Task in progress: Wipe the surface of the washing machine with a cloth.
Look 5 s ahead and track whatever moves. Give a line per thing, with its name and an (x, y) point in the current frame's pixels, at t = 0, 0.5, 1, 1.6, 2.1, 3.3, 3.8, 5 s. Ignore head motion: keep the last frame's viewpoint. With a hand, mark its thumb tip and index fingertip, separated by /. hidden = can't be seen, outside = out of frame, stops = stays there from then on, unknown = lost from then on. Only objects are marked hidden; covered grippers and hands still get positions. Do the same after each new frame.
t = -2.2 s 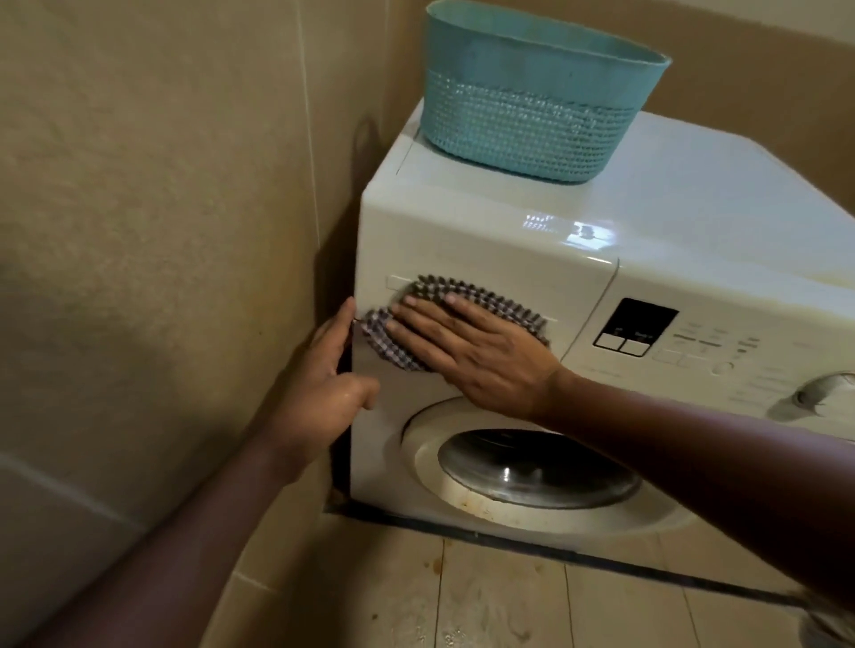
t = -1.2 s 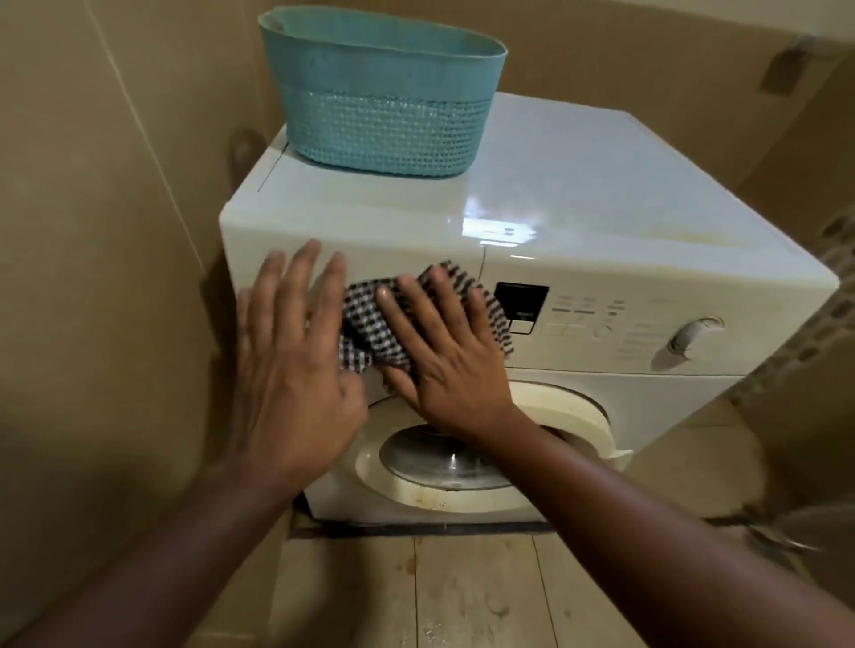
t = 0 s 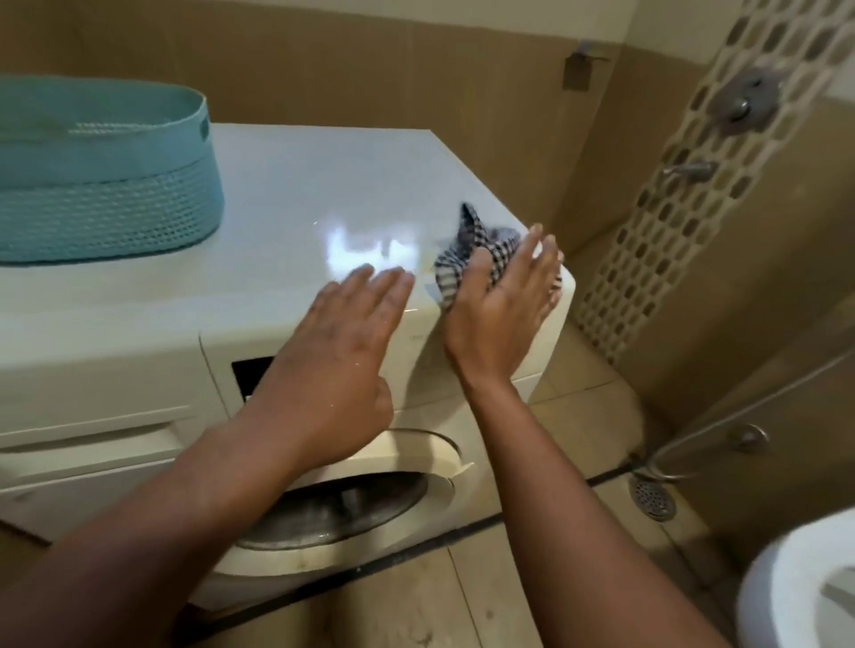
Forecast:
black-and-white checkered cloth: (486, 259) (434, 261) (375, 263) outside (135, 422) outside outside outside
left hand: (375, 371)/(412, 256) (421, 391)/(448, 281) (287, 337)/(286, 267) outside (58, 525)/(41, 469) outside outside outside

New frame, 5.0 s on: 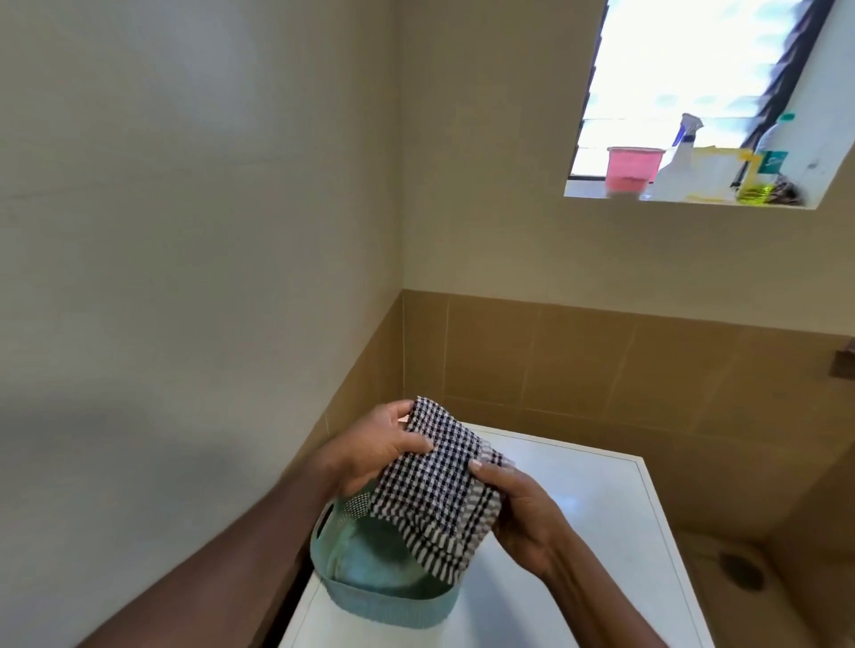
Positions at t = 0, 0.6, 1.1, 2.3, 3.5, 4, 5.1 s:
black-and-white checkered cloth: (438, 486) (469, 439) (458, 447) (391, 524) (398, 564) (398, 564) hidden
teal plastic basket: (387, 561) (387, 561) (387, 561) (387, 561) (386, 553) (410, 582) hidden
left hand: (429, 450)/(432, 416) (404, 414)/(419, 418) (422, 423)/(445, 436) (373, 519)/(366, 474) (359, 499)/(359, 495) (350, 530)/(344, 534) unknown
right hand: (465, 467)/(457, 454) (500, 409)/(493, 406) (495, 414)/(485, 405) (411, 522)/(433, 479) (459, 520)/(471, 519) (502, 590)/(506, 626) unknown

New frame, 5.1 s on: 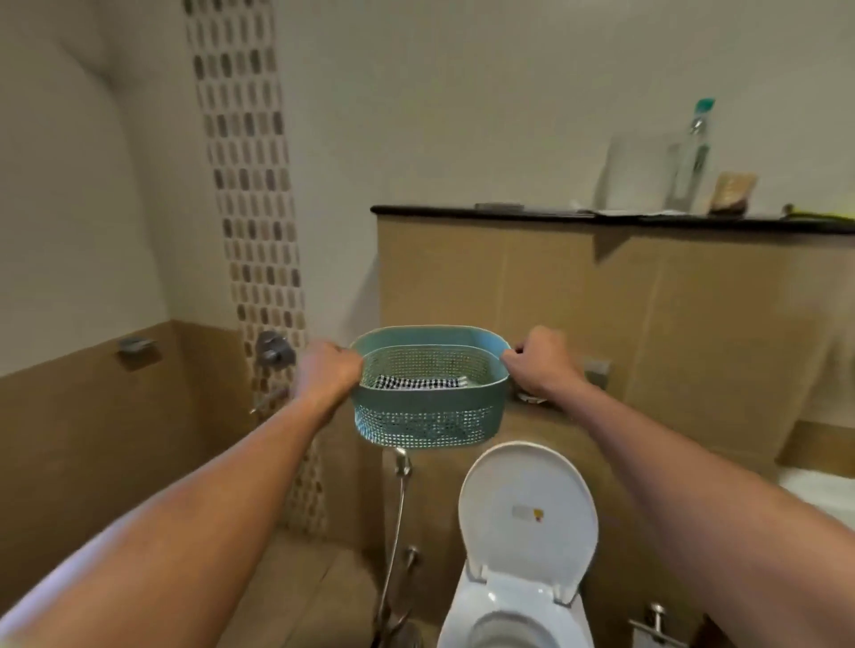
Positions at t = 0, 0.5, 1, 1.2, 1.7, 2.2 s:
teal plastic basket: (430, 387) (443, 193) (435, 184) (431, 180) stops
left hand: (347, 361)/(350, 374) (395, 149)/(388, 156) (403, 134)/(398, 152) (409, 145)/(406, 167) (416, 183)/(404, 165) (420, 183)/(406, 169)
right hand: (511, 360)/(522, 378) (513, 159)/(514, 169) (471, 146)/(484, 166) (446, 168)/(474, 174) (442, 183)/(466, 164) (440, 184)/(471, 173)

